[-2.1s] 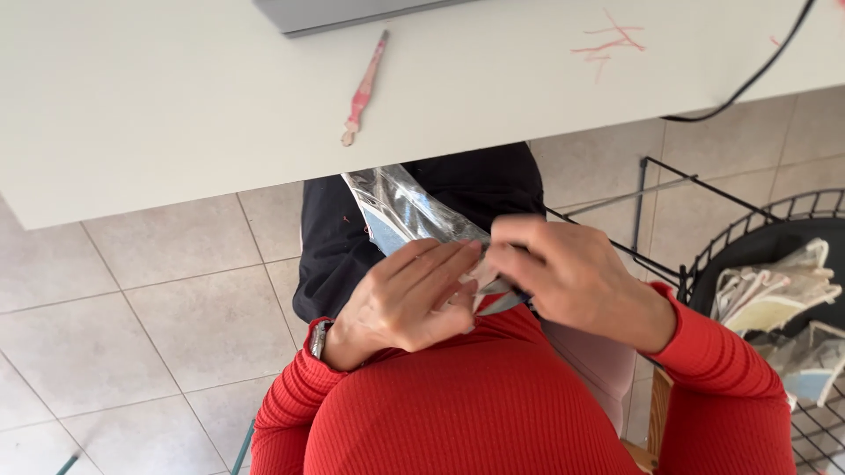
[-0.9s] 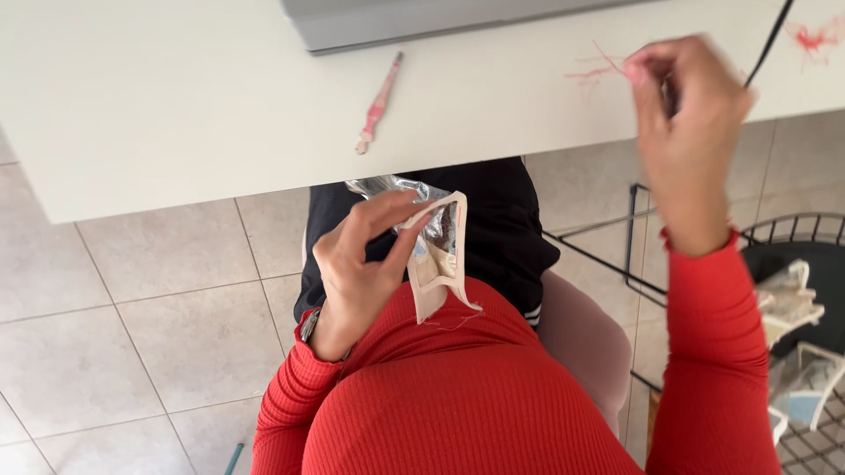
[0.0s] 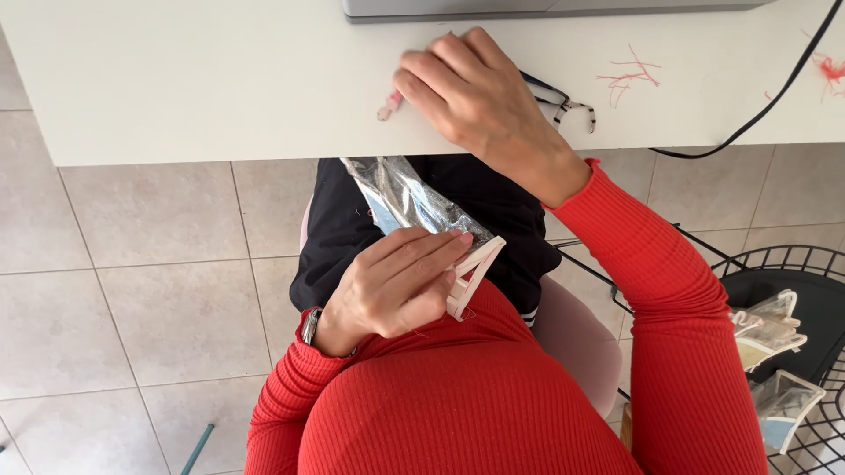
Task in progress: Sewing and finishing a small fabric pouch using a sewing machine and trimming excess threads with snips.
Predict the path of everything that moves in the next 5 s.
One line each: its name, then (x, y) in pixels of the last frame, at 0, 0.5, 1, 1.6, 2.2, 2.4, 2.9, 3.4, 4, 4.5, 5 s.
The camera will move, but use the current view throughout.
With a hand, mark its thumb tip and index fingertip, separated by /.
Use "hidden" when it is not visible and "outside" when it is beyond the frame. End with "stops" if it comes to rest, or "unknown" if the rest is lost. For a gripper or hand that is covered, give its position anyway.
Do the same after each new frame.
clear pouch with blue panel and cream trim: (425, 224) (418, 219) (424, 220) (420, 219) (421, 219) (430, 218) (448, 226) (447, 224) (455, 238) (459, 247) (463, 243)
pink metal tweezers: (396, 98) (561, 217) (536, 339) (546, 283) (541, 285) (618, 247) (720, 95) (649, 164) (558, 252) (520, 258) (520, 250)
left hand: (445, 263)/(435, 280) (454, 271)/(443, 294) (463, 277)/(462, 283) (467, 281)/(465, 284) (470, 277)/(466, 282) (471, 271)/(459, 283) (458, 263)/(449, 273) (430, 202)/(418, 186) (443, 218)/(447, 217) (448, 222)/(449, 221) (451, 222)/(449, 218)
right hand: (404, 79)/(407, 78) (536, 248)/(532, 230) (548, 338)/(507, 353) (508, 279)/(510, 282) (512, 275)/(516, 283) (585, 241)/(586, 244) (703, 78)/(720, 75) (488, 243)/(485, 234) (527, 234)/(529, 218) (487, 230)/(491, 235) (492, 221)/(490, 224)

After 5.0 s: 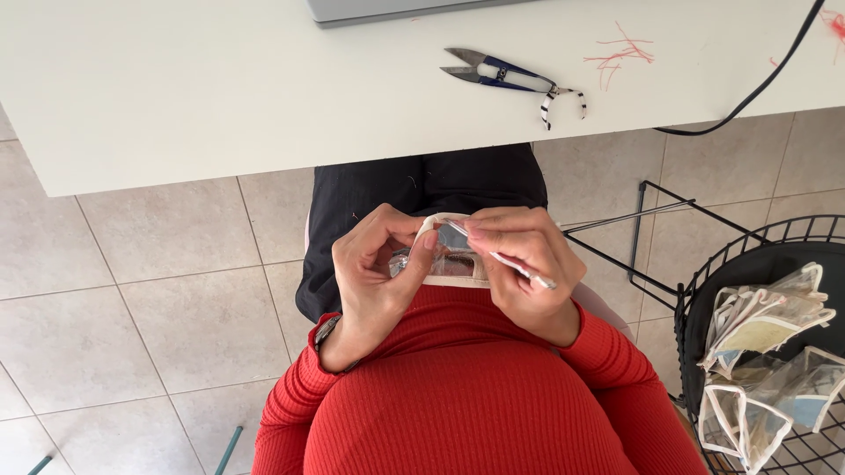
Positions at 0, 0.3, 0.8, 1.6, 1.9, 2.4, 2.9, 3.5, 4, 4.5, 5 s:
clear pouch with blue panel and cream trim: (446, 253) (450, 251) (427, 243) (382, 226) (386, 228) (431, 237) (439, 241) stops
pink metal tweezers: (502, 257) (517, 246) (563, 199) (421, 122) stops
loose bunch of red thread scraps: (621, 54) (621, 54) (621, 54) (621, 54) (621, 54) (621, 54) (621, 54) (621, 54) (621, 54) (621, 54) (667, 57)
left hand: (434, 233)/(432, 228) (441, 232)/(440, 228) (436, 250)/(434, 244) (444, 280)/(452, 286) (438, 287)/(458, 285) (435, 256)/(436, 237) (409, 235)/(419, 226) stops
right hand: (473, 229)/(471, 233) (490, 226)/(487, 229) (524, 196)/(523, 190) (458, 264)/(461, 262) (476, 232)/(481, 237) (710, 27)/(700, 43) (721, 60)/(693, 56) (707, 59)/(662, 61) (706, 95)/(689, 94) (758, 111)/(691, 13) (639, 146)/(648, 51)

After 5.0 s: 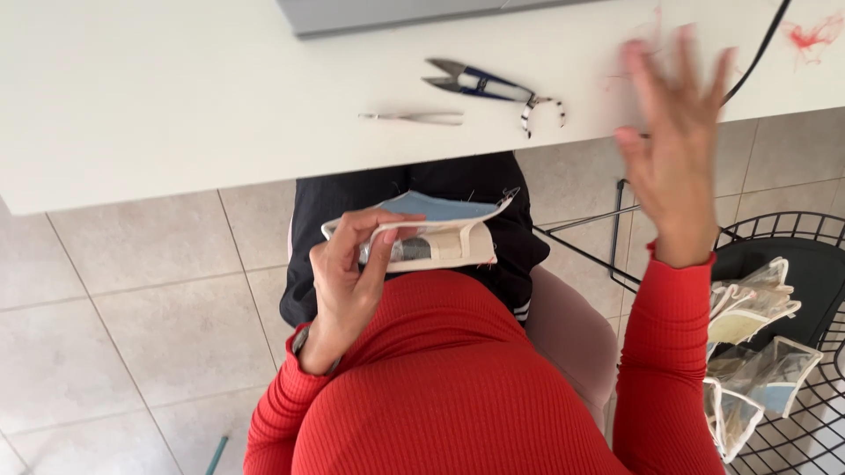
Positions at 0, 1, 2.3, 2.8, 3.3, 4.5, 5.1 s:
clear pouch with blue panel and cream trim: (425, 232) (424, 224) (409, 212) (419, 218) (420, 219) (432, 216) (445, 208)
blue-handled thread snips: (488, 84) (466, 77) (442, 228) (478, 207) (487, 208) (617, 130) (594, 185)
left hand: (391, 231)/(400, 225) (397, 220)/(413, 222) (380, 214)/(411, 224) (388, 217)/(414, 231) (378, 211)/(411, 223) (383, 209)/(411, 215) (399, 205)/(424, 209)
right hand: (616, 140)/(622, 50) (449, 121)/(448, 91) (421, 237)/(433, 227) (457, 206)/(472, 197) (464, 208)/(477, 209) (610, 109)/(594, 105) (572, 132)/(561, 135)

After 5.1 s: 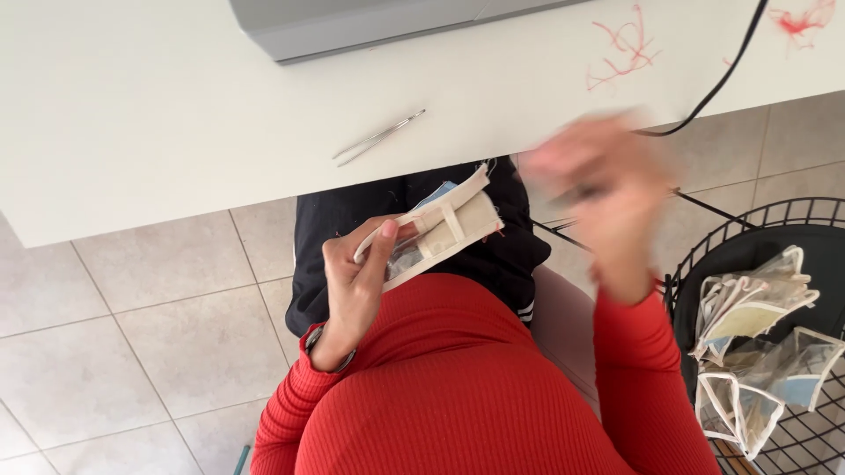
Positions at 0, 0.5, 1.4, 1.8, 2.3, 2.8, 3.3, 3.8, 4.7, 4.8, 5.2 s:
clear pouch with blue panel and cream trim: (436, 224) (431, 228) (445, 241) (449, 261) (443, 221) (440, 228) (441, 232) (440, 241) (456, 251) (456, 250) (458, 264)
blue-handled thread snips: (581, 194) (522, 198) (528, 216) (506, 236) (463, 249) (455, 250) (484, 249) (474, 242) (527, 223) (520, 227) (491, 235)
left hand: (389, 225)/(416, 226) (386, 225)/(418, 235) (399, 246)/(423, 237) (440, 243)/(445, 235) (436, 242)/(440, 237) (431, 244)/(435, 235) (432, 247)/(436, 237) (438, 248)/(443, 235) (432, 248)/(430, 245) (432, 250)/(430, 245) (447, 249)/(427, 258)
right hand: (555, 144)/(544, 149) (512, 150)/(501, 170) (476, 226)/(480, 219) (471, 242)/(472, 224) (445, 259)/(455, 251) (445, 260)/(454, 255) (470, 242)/(481, 233) (439, 234)/(449, 223) (478, 236)/(503, 209) (474, 228)/(490, 218) (475, 230)/(475, 229)

